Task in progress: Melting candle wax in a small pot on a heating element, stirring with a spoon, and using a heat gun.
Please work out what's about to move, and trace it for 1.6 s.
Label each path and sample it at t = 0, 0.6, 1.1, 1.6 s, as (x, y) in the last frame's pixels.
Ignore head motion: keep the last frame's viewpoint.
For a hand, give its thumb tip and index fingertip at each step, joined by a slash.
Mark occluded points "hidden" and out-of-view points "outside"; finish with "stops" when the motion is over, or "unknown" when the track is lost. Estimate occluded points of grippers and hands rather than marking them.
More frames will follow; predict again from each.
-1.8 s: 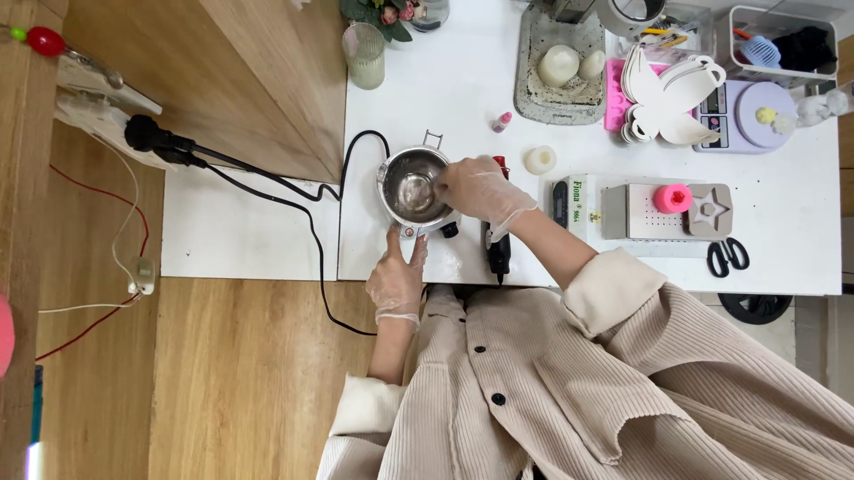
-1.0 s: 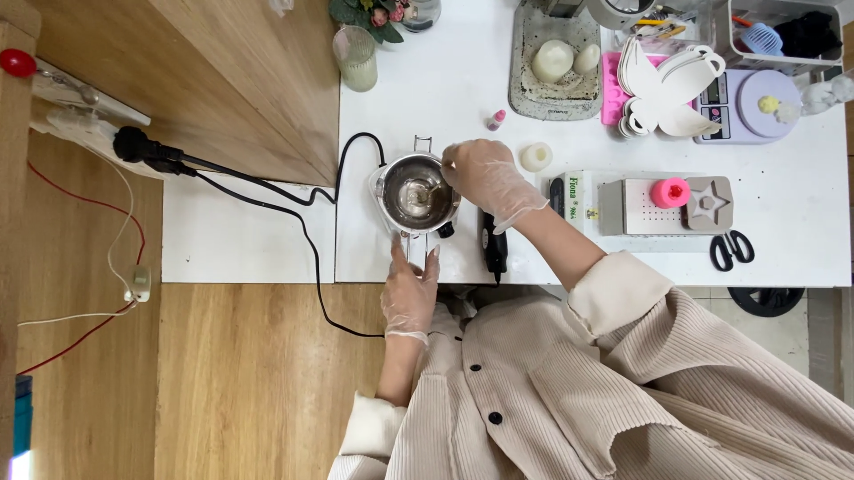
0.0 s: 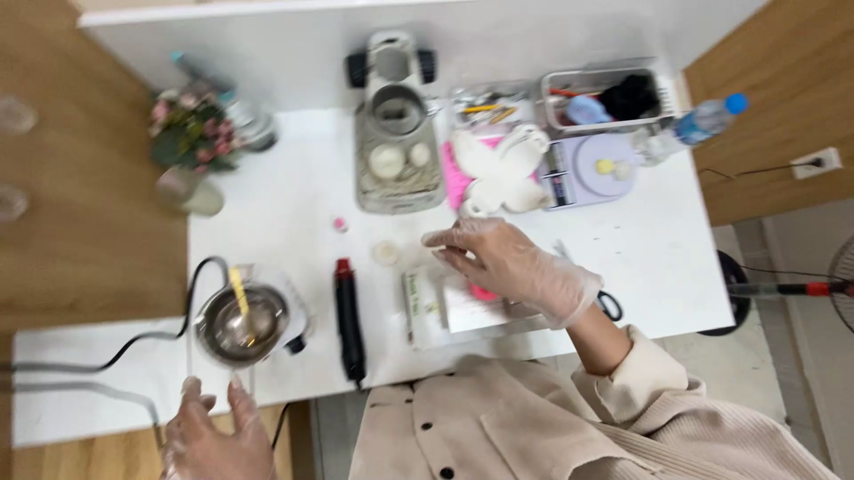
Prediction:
plastic water bottle with blue cap: (691, 129) (691, 129) (691, 129) (745, 123)
left hand: (241, 382)/(193, 380) (793, 310)/(771, 247) unknown
right hand: (446, 249)/(434, 235) (683, 185)/(668, 180) (708, 113)/(735, 104) (728, 111)/(757, 108)

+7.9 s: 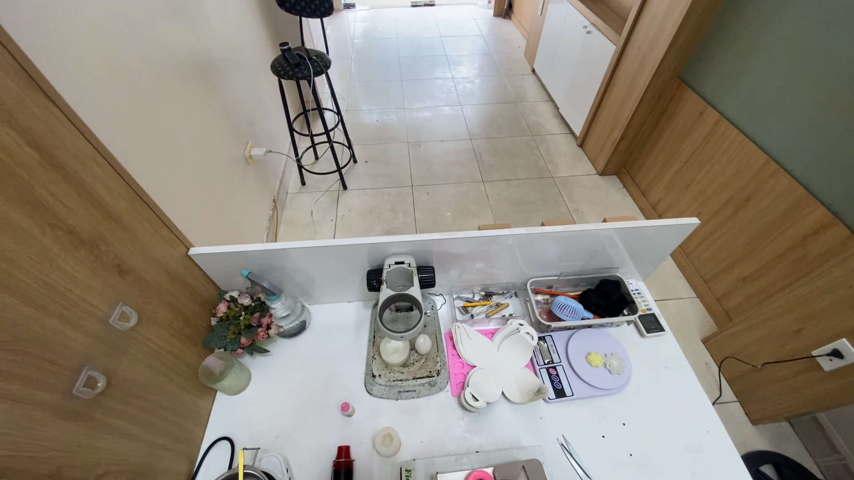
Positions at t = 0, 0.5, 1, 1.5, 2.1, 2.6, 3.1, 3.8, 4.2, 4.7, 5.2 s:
small steel melting pot: (246, 475) (246, 475) (246, 475) (246, 475) (246, 475) (246, 475) (246, 475) (246, 475) (246, 475) outside outside
gold stirring spoon: (242, 465) (242, 465) (242, 465) (242, 465) (242, 465) (242, 465) (242, 465) (242, 465) outside outside outside
plastic water bottle with blue cap: hidden (562, 468) outside outside (687, 350) (668, 334) (657, 340) stops
right hand: outside/(541, 476) (556, 468)/(567, 461) (568, 457)/outside (646, 473)/outside (696, 326)/(727, 341) (673, 315)/(722, 323) (642, 292)/(649, 301) outside outside/(262, 479) outside outside

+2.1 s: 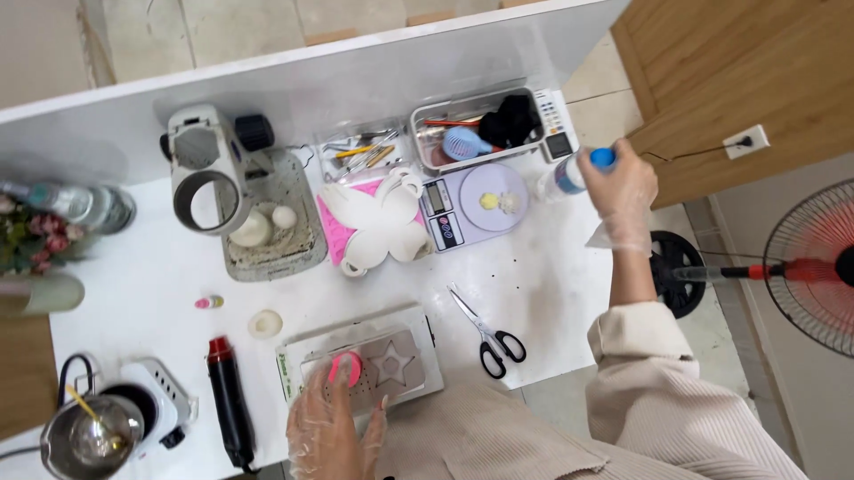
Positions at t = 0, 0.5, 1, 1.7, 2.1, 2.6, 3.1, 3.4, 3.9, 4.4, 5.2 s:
small steel melting pot: (91, 437) (91, 437) (91, 437) (91, 437) (91, 437) outside outside outside outside outside outside
gold stirring spoon: (91, 413) (91, 413) (91, 413) (91, 413) (103, 423) (73, 460) (124, 428) (131, 427) (115, 442) (113, 442) (73, 471)
plastic water bottle with blue cap: (568, 176) (558, 158) (546, 165) stops
left hand: (384, 407)/(345, 352) (393, 399)/(352, 355) (380, 419)/(345, 390) outside outside outside/(189, 472) outside stops
right hand: (579, 151)/(606, 165) (563, 137)/(611, 143) (510, 119)/(521, 129) (128, 421)/(139, 380) (105, 372)/(121, 358) (98, 410)/(113, 407) (168, 387)/(180, 383) (174, 383)/(187, 382) (156, 392)/(174, 386) (152, 390)/(172, 386) (127, 414)/(137, 406)

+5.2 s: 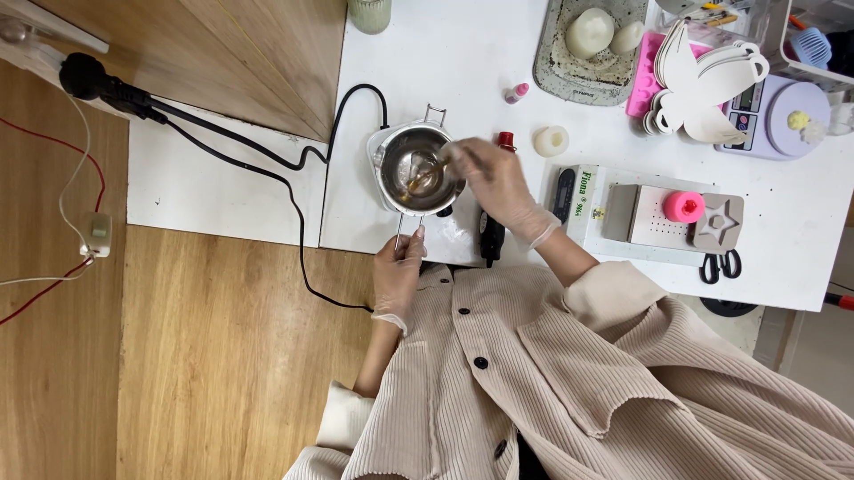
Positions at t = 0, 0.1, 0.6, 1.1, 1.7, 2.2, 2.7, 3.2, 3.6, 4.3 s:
gold stirring spoon: (426, 176) (420, 173) (436, 149) (424, 160) (416, 193) (436, 172) (443, 166) (423, 164) (419, 172) (411, 181)
left hand: (422, 234)/(422, 253) (420, 232)/(422, 253) (422, 230)/(422, 257) (418, 233)/(416, 257) (420, 237)/(413, 265) (422, 238)/(411, 267) (425, 227)/(423, 257) (419, 225)/(415, 250) (416, 225)/(413, 249) (411, 232)/(408, 255)
right hand: (459, 148)/(453, 147) (448, 156)/(442, 159) (447, 132)/(449, 143) (427, 148)/(432, 155) (420, 176)/(421, 166) (437, 166)/(442, 161) (451, 145)/(453, 151) (437, 136)/(442, 149) (422, 158)/(426, 150) (415, 180)/(413, 166)

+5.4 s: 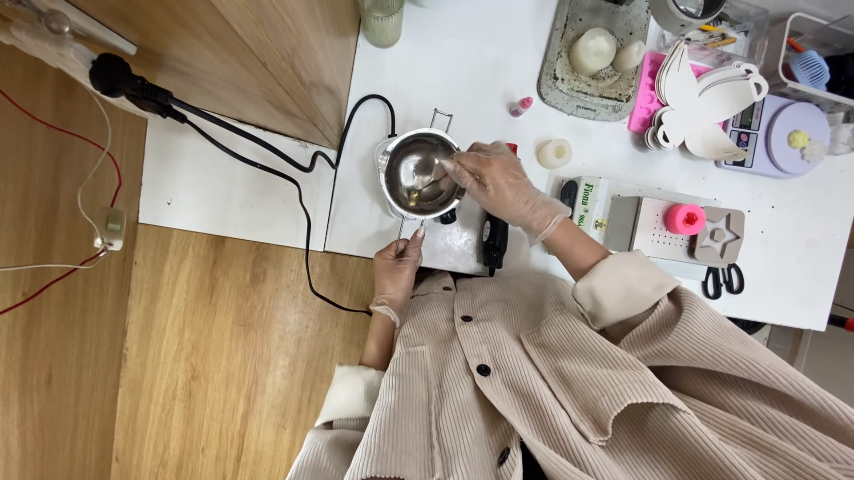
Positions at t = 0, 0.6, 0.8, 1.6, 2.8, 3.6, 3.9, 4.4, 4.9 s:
gold stirring spoon: (430, 184) (433, 175) (434, 186) (444, 157) stops
black heat gun with red nozzle: (495, 229) (495, 229) (495, 229) (495, 229) (502, 208) (521, 220) (520, 239) (528, 244) (486, 235)
left hand: (423, 232)/(414, 262) (423, 240)/(423, 267) (423, 240)/(424, 267) (425, 242)/(423, 271) (440, 242)/(433, 245) (431, 265)/(406, 246) (481, 276)/(464, 249) (432, 268)/(408, 244) unknown
right hand: (444, 167)/(444, 164) (445, 146)/(445, 155) (448, 148)/(447, 156) (452, 143)/(451, 154) (490, 226)/(518, 211) (523, 253)/(504, 226) (528, 284)/(503, 237) (544, 288)/(499, 226) (496, 257)/(461, 226)

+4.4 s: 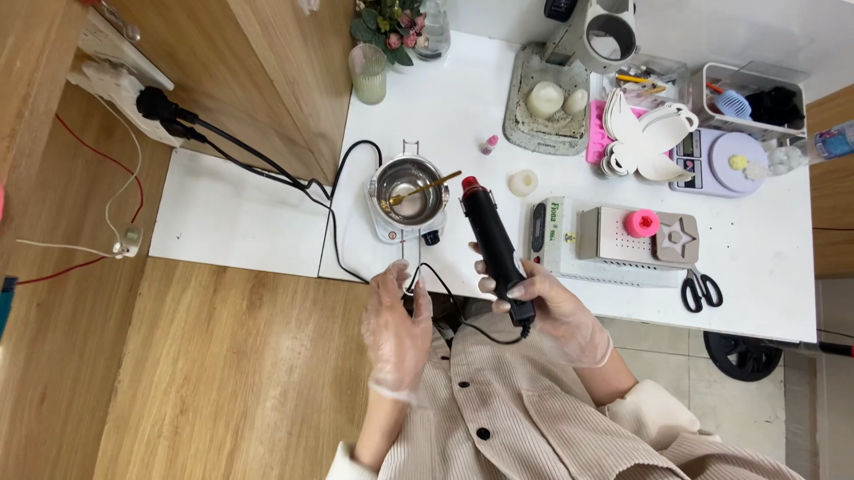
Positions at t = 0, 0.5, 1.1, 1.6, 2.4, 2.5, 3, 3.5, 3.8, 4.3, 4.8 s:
small steel melting pot: (410, 192) (410, 192) (418, 193) (425, 201) (418, 216) (417, 216) (416, 208) stops
black heat gun with red nozzle: (496, 249) (465, 249) (464, 234) (460, 234) (475, 229) (472, 230) (464, 231) (466, 217) (468, 210) (474, 210) (467, 222)
left hand: (419, 284)/(397, 264) (569, 468)/(479, 339) (404, 246)/(367, 222) (425, 259)/(427, 259) (429, 261)/(450, 276) (427, 262)/(449, 278) (437, 265)/(441, 268) (437, 263)/(440, 271) (444, 266)/(450, 275) stops
right hand: (516, 290)/(476, 246) (475, 271)/(445, 252) (474, 256)/(445, 238) (468, 249)/(444, 239) (487, 233)/(456, 237) (484, 233)/(457, 240) (477, 234)/(450, 243) (481, 222)/(451, 230) (484, 217)/(456, 226) (487, 217)/(458, 225) (480, 229)/(451, 236)

